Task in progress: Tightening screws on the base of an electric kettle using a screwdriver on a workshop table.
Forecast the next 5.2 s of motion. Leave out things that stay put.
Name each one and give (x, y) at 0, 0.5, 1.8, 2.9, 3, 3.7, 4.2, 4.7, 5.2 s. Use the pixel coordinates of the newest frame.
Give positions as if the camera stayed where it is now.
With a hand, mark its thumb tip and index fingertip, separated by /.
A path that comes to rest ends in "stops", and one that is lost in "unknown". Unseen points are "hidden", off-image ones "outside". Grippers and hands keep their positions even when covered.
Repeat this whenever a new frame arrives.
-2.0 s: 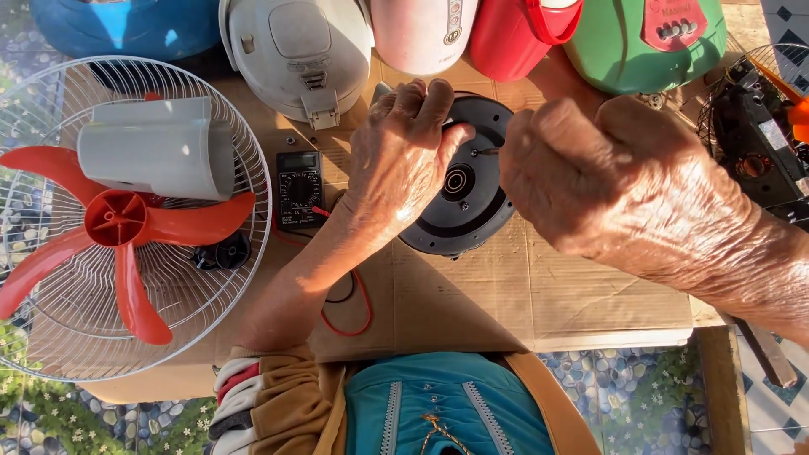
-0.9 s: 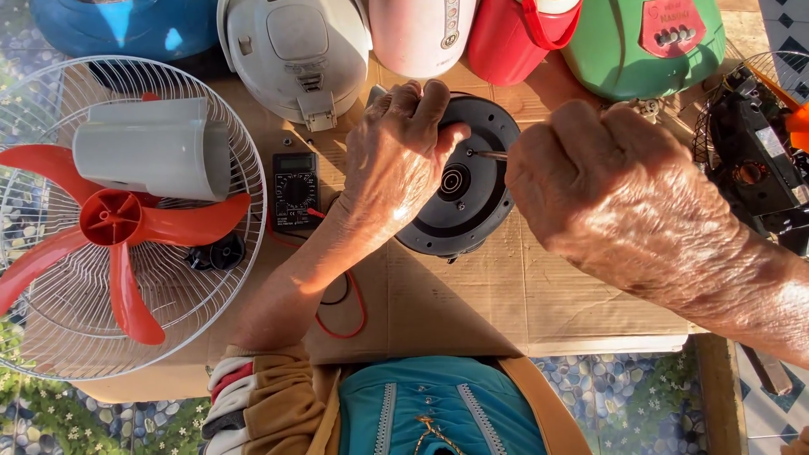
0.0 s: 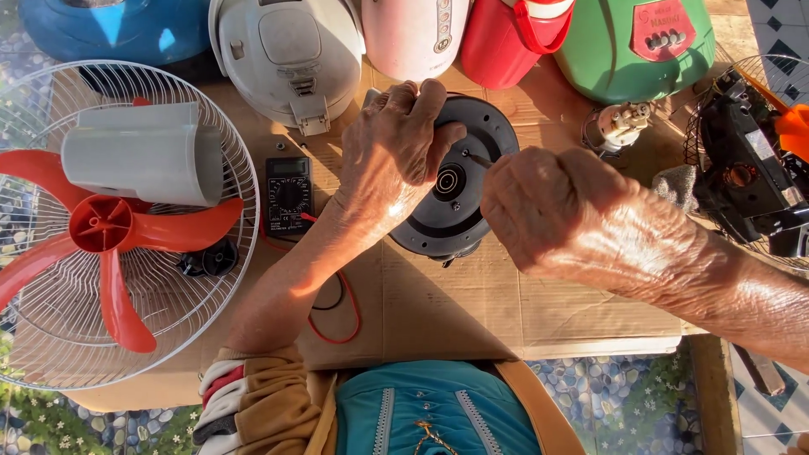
electric kettle with black round base: (446, 177) (449, 180) (457, 180) (454, 180) (456, 183) (472, 190) (462, 184) (454, 189) (425, 186)
clear-handled screwdriver: (487, 164) (528, 164) (504, 164) (500, 174) (506, 178) (530, 184) (527, 179) (514, 181) (481, 169)
left hand: (464, 121)/(427, 108) (464, 131)/(433, 95) (480, 125)/(444, 117) (476, 123)/(440, 104) (479, 126)/(446, 103) (496, 142)/(467, 121) (490, 130)/(455, 108) (471, 144)/(446, 105) (426, 134)/(401, 111)
right hand: (527, 200)/(531, 195) (527, 170)/(557, 134) (496, 198)/(559, 172) (531, 187)/(543, 183) (529, 194)/(548, 191) (583, 178)/(571, 195) (559, 180)/(568, 191) (561, 178)/(552, 173) (514, 161)/(515, 162)

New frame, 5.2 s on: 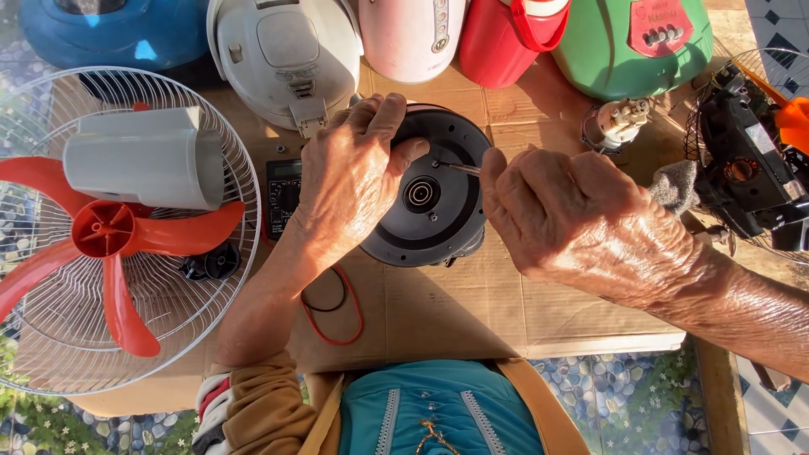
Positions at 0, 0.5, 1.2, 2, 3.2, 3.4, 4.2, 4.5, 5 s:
electric kettle with black round base: (421, 188) (418, 193) (419, 193) (429, 194) (431, 195) (438, 200) (434, 193) (440, 197) (443, 197)
clear-handled screwdriver: (475, 171) (472, 176) (474, 177) (486, 183) (493, 189) (504, 184) (495, 186) (511, 178) (488, 185)
left hand: (422, 137)/(396, 114) (430, 145)/(397, 117) (432, 146)/(400, 114) (446, 150)/(418, 118) (447, 147)/(422, 118) (458, 156)/(432, 123) (447, 145)/(421, 118) (457, 152)/(431, 117) (461, 148)/(429, 128)
right hand: (508, 163)/(509, 163) (498, 168)/(502, 171) (503, 173)/(497, 170) (524, 183)/(528, 173) (542, 184)/(542, 196) (560, 166)/(590, 153) (543, 183)/(538, 188) (527, 168)/(546, 193) (519, 183)/(529, 168)

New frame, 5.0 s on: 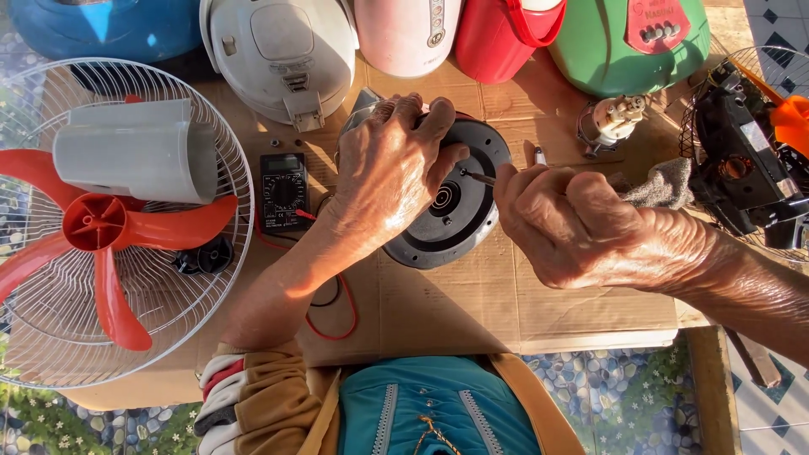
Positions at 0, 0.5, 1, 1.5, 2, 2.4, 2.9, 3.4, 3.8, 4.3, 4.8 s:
clear-handled screwdriver: (490, 181) (518, 176) (517, 178) (500, 189) (522, 178) (493, 177) (507, 181) (528, 169) (483, 176) (522, 167) (496, 185)
left hand: (462, 143)/(431, 123) (466, 146)/(441, 115) (466, 146)/(441, 124) (472, 145)/(440, 126) (455, 145)/(429, 109) (461, 143)/(435, 117) (456, 143)/(432, 110) (449, 136)/(419, 101) (462, 128)/(425, 105) (459, 139)/(431, 104) (468, 134)/(438, 119)
right hand: (522, 178)/(532, 164) (563, 173)/(586, 185) (561, 150)/(565, 179) (540, 175)/(545, 193) (538, 179)/(543, 177) (515, 203)/(535, 183) (553, 188)/(549, 167) (543, 169)/(547, 172) (509, 196)/(513, 169) (539, 157)/(550, 192) (537, 208)/(538, 181)

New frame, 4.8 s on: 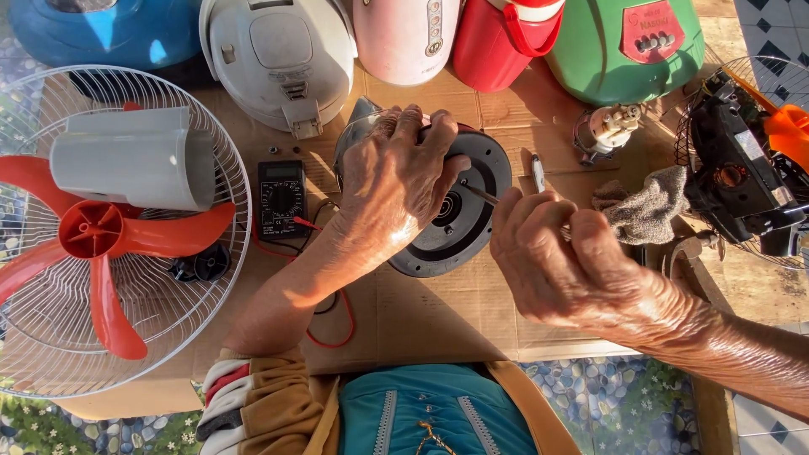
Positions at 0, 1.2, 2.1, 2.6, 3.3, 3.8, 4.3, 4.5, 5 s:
electric kettle with black round base: (445, 201) (437, 197) (429, 189) (427, 183) (432, 190) (441, 193) (427, 189) (426, 187) (436, 190)
clear-handled screwdriver: (493, 200) (492, 189) (466, 189) (500, 171) (473, 192) (497, 185) (484, 194) (484, 197) (492, 191)
left hand: (466, 148)/(436, 132) (451, 150)/(427, 117) (443, 136)/(413, 108) (435, 133)/(407, 98) (444, 139)/(420, 112) (455, 142)/(427, 123) (438, 136)/(407, 111) (435, 136)/(405, 109) (446, 140)/(414, 115)
right hand: (533, 223)/(534, 196) (553, 193)/(531, 195) (492, 201)/(500, 200) (493, 184)/(562, 215) (508, 197)/(510, 196) (579, 210)/(547, 203) (528, 191)/(530, 201) (523, 200)/(529, 202) (541, 181)/(538, 208)

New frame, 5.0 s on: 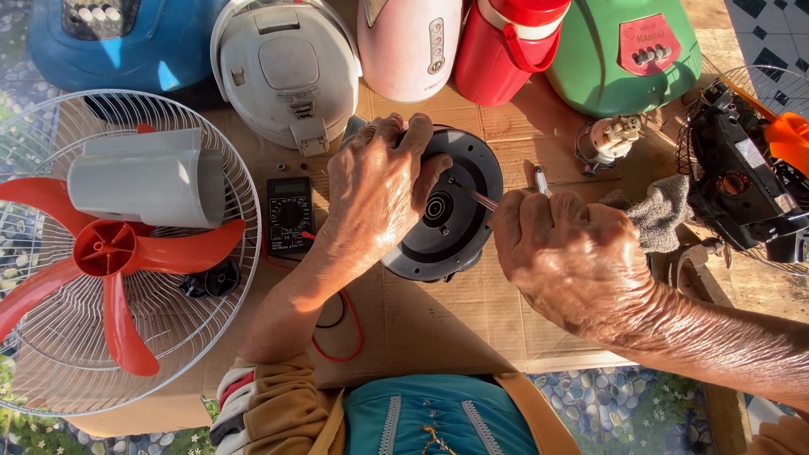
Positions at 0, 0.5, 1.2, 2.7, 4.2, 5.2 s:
clear-handled screwdriver: (490, 203) (509, 196) (486, 206) (499, 198) (518, 200) (505, 245)
right hand: (538, 193)/(536, 219) (518, 202)/(533, 191) (517, 208)/(527, 219) (501, 201)/(532, 176) (536, 192)/(537, 217) (510, 242)/(508, 235)

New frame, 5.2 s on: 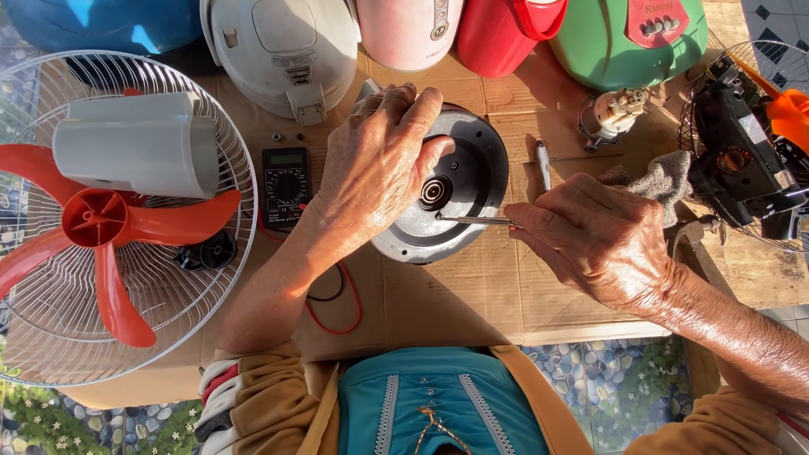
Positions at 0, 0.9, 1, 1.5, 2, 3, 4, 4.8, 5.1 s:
electric kettle with black round base: (434, 187) (431, 188) (434, 190) (436, 190) (433, 199) (433, 206) stops
clear-handled screwdriver: (506, 222) (495, 227) (496, 224) (496, 227) (470, 264) (589, 233) (585, 224) (598, 221) (586, 190)
left hand: (446, 145)/(428, 106) (445, 145)/(422, 108) (446, 147)/(425, 108) (452, 141)/(428, 111) (447, 157)/(431, 119) (453, 169)/(429, 128) (460, 171)/(445, 134) (464, 171)/(444, 135) (456, 162)/(439, 129)
right hand: (510, 219)/(508, 211) (513, 227)/(532, 228) (503, 228)/(530, 182) (549, 217)/(527, 232) (477, 300)/(475, 312) (595, 236)/(665, 221) (621, 222)/(665, 206) (641, 223)/(680, 207) (624, 187)/(665, 166)

